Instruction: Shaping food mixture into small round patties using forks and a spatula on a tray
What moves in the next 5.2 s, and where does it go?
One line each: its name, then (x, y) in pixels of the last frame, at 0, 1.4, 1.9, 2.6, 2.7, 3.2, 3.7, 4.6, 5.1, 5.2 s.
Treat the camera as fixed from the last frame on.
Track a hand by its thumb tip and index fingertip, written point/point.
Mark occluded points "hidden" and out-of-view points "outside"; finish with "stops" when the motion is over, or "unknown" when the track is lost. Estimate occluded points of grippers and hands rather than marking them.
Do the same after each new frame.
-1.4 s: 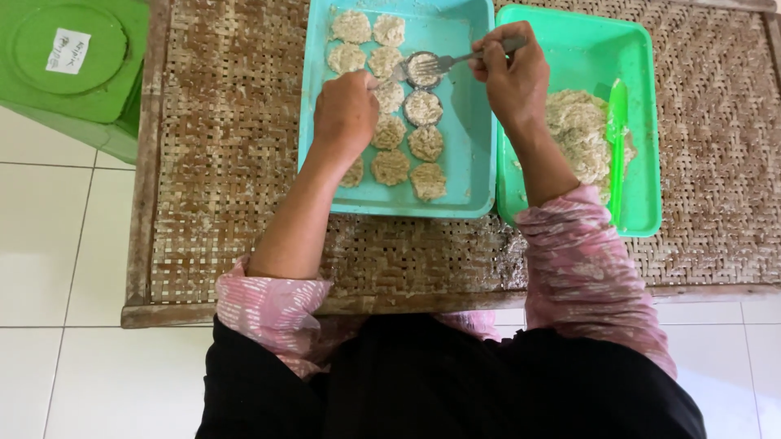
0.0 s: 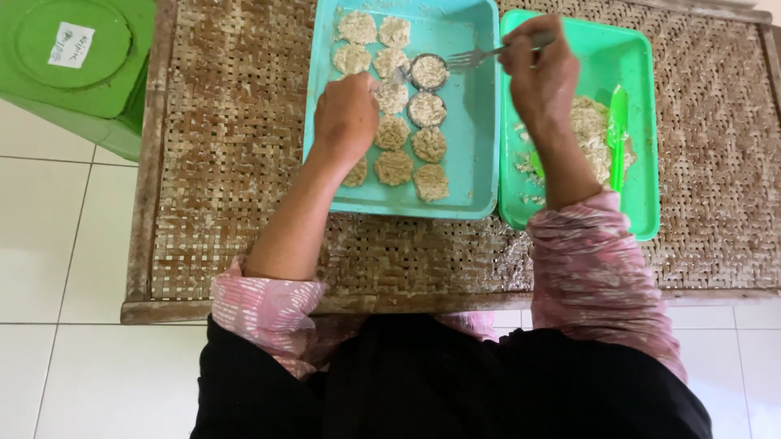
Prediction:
metal fork: (498, 51) (502, 86) (501, 80) (487, 64) (484, 57) (488, 40) (479, 26) (469, 204) (428, 211) (413, 214)
metal fork: (381, 84) (383, 94) (385, 94) (384, 84) (383, 82) (391, 57) (406, 74) (472, 192) (438, 194) (427, 192)
metal ring mold: (427, 72) (427, 72) (432, 72) (426, 53) (426, 43) (433, 21) (432, 29) (439, 25) stops
left hand: (364, 99)/(378, 90) (372, 102)/(382, 108) (371, 105)/(382, 111) (366, 99)/(376, 90) (366, 97)/(377, 87) (378, 69)/(390, 60) (398, 79)/(404, 83) (437, 196)/(453, 218) (429, 213)/(439, 212) (419, 210)/(427, 207)
right hand: (515, 36)/(514, 37) (528, 78)/(531, 77) (528, 75)/(532, 70) (518, 58)/(524, 56) (519, 49)/(524, 48) (514, 34)/(516, 31) (489, 27)/(484, 22) (487, 234)/(477, 232) (468, 270)/(454, 253) (516, 257)/(503, 243)

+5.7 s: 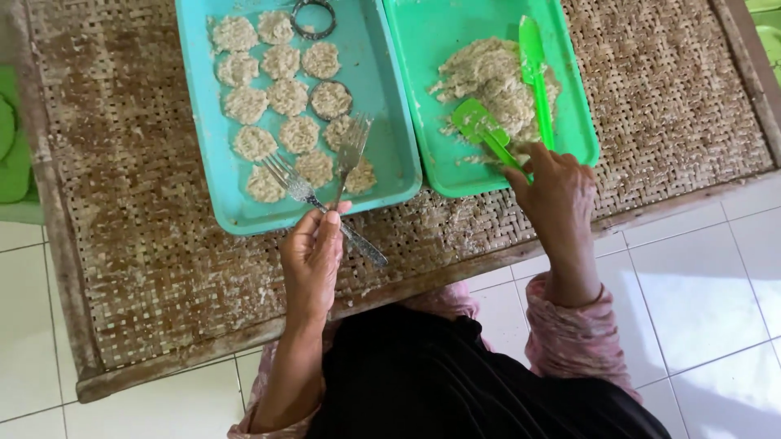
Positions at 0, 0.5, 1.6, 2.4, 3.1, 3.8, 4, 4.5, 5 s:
metal fork: (327, 212) (337, 208) (336, 209) (235, 40) (275, 21) (270, 16) (261, 8) outside outside
metal fork: (338, 195) (350, 192) (349, 193) (236, 12) (277, 14) (279, 2) outside outside (283, 20)
green plastic spatula with loop handle: (498, 146) (573, 139) (496, 140) outside outside outside outside (477, 52) (477, 52)
portion of beige food mixture: hidden hidden (451, 118) outside outside outside stops
left hand: (337, 217)/(349, 215) (347, 216)/(358, 203) (343, 216)/(356, 213) (233, 32)/(238, 63) (274, 27)/(277, 45) (265, 23)/(267, 37) (257, 13)/(264, 31) outside (274, 35)/(289, 42)
right hand: (504, 172)/(521, 156) (598, 162)/(587, 142) (513, 154)/(504, 145) outside outside outside (519, 9)/outside (360, 27)/(346, 7) outside

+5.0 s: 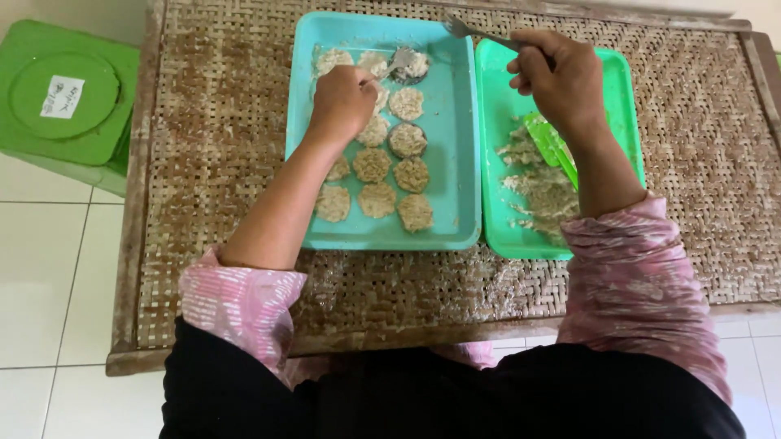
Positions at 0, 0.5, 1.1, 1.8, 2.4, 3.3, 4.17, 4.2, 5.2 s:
metal fork: (500, 40) (472, 48) (461, 63) (447, 94) (457, 90) (467, 65) (450, 57) stops
metal fork: (378, 78) (377, 76) (380, 89) (363, 114) (363, 114) (367, 96) (381, 83) (383, 84) (368, 92)
left hand: (367, 89)/(378, 96) (364, 88)/(373, 89) (367, 98)/(371, 117) (355, 123)/(362, 124) (352, 126)/(356, 123) (361, 105)/(365, 113) (375, 89)/(380, 107) (375, 91)/(379, 106) (357, 97)/(359, 118)
right hand: (526, 54)/(512, 40) (483, 49)/(476, 43) (484, 65)/(473, 55) (467, 97)/(456, 89) (484, 86)/(476, 78) (487, 62)/(480, 56) (459, 57)/(462, 54) (459, 59)/(460, 55) (469, 58)/(464, 54)

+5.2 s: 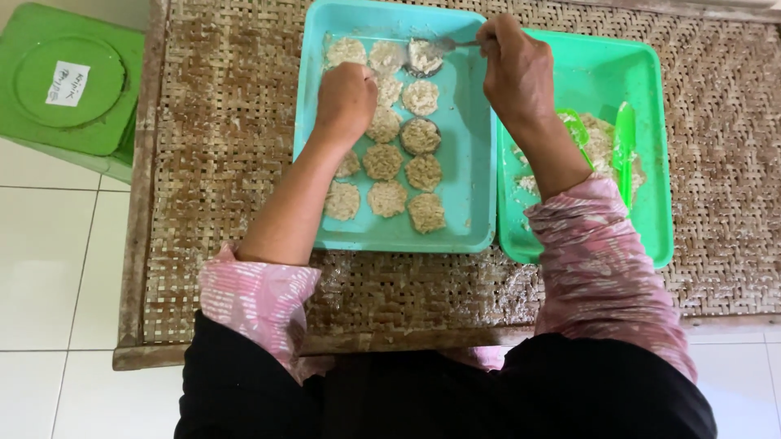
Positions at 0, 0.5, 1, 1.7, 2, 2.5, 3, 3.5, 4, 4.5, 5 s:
metal fork: (473, 44) (459, 43) (488, 33) (472, 50) (492, 34) (493, 39) (484, 46) (465, 39) (474, 48) (477, 52) (484, 46)
metal fork: (379, 77) (379, 75) (394, 76) (391, 80) (387, 69) (384, 78) (376, 82) (375, 86) (370, 81) (392, 87) (383, 87)
left hand: (368, 82)/(370, 106) (369, 85)/(373, 105) (383, 84)/(385, 106) (380, 90)/(385, 108) (373, 81)/(374, 105) (371, 86)/(379, 100) (365, 92)/(370, 107) (363, 97)/(366, 111) (355, 91)/(356, 114) (385, 94)/(390, 108) (372, 96)/(376, 116)
right hand: (491, 42)/(487, 38) (473, 44)/(470, 37) (505, 35)/(501, 31) (498, 47)/(504, 20) (520, 30)/(511, 25) (526, 31)/(520, 28) (510, 34)/(507, 31) (492, 29)/(485, 27) (501, 33)/(499, 30) (509, 39)/(503, 38) (510, 40)/(502, 37)

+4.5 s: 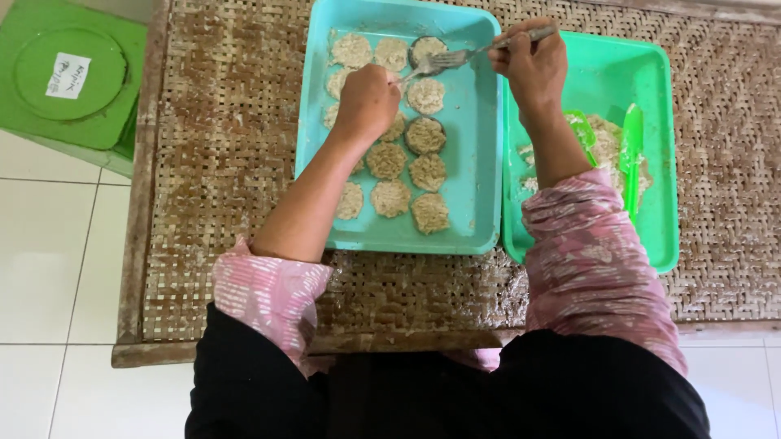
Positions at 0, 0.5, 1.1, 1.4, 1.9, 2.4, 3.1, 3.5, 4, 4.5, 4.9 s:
metal fork: (488, 48) (495, 42) (494, 70) (481, 76) (491, 73) (516, 106) (518, 114) (514, 133) (324, 265) (271, 279) (275, 278)
metal fork: (400, 80) (390, 80) (390, 94) (380, 108) (382, 111) (373, 134) (374, 159) (375, 164) (316, 221) (290, 260) (297, 254)
left hand: (393, 88)/(397, 102) (379, 89)/(382, 110) (376, 101)/(384, 111) (373, 120)/(379, 130) (370, 118)/(376, 135) (359, 143)/(365, 154) (362, 165)/(368, 176) (368, 184)/(376, 181) (319, 247)/(341, 238) (284, 288)/(304, 267) (288, 285)/(305, 266)
right hand: (521, 36)/(516, 34) (522, 37)/(514, 33) (529, 52)/(523, 55) (513, 61)/(511, 61) (519, 61)/(510, 60) (546, 97)/(541, 93) (553, 106)/(550, 102) (550, 144)/(546, 134) (371, 287)/(355, 262) (406, 153)/(425, 111) (403, 149)/(422, 104)

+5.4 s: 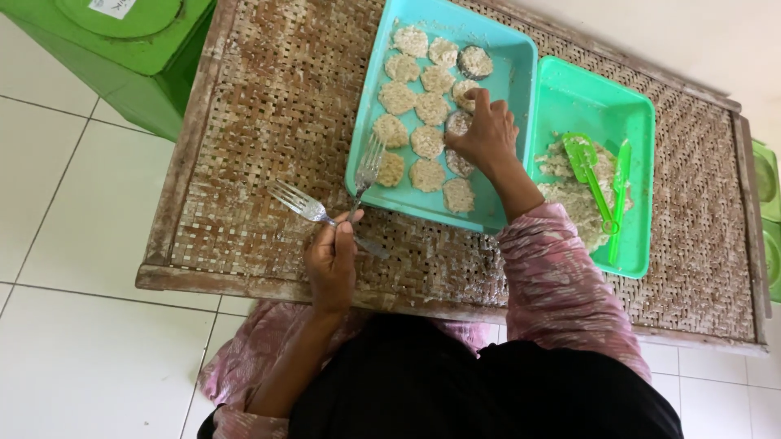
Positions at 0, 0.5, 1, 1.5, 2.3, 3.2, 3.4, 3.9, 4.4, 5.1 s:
metal fork: (331, 221) (331, 223) (331, 223) (327, 230) (320, 223) stops
metal fork: (355, 205) (354, 207) (353, 206) (353, 211) (344, 206) (341, 206) stops
metal ring mold: (473, 63) (473, 63) (473, 63) (473, 63) (477, 58) (479, 60) (476, 63) (476, 60) (506, 54) (546, 109)
metal ring mold: (460, 123) (475, 124) (504, 102) (556, 103) (548, 103) stops
left hand: (346, 229)/(361, 214) (347, 228)/(360, 212) (348, 229)/(360, 213) (348, 235)/(357, 218) (338, 227)/(349, 211) (336, 227)/(344, 214) stops
right hand: (442, 134)/(468, 99) (466, 134)/(483, 97) (497, 109)/(509, 82) (547, 99)/(570, 91) (467, 74)/(489, 42) (470, 71)/(491, 39) (463, 69)/(488, 43) (497, 55)/(497, 39) (524, 50)/(526, 51) (577, 108)/(567, 87)

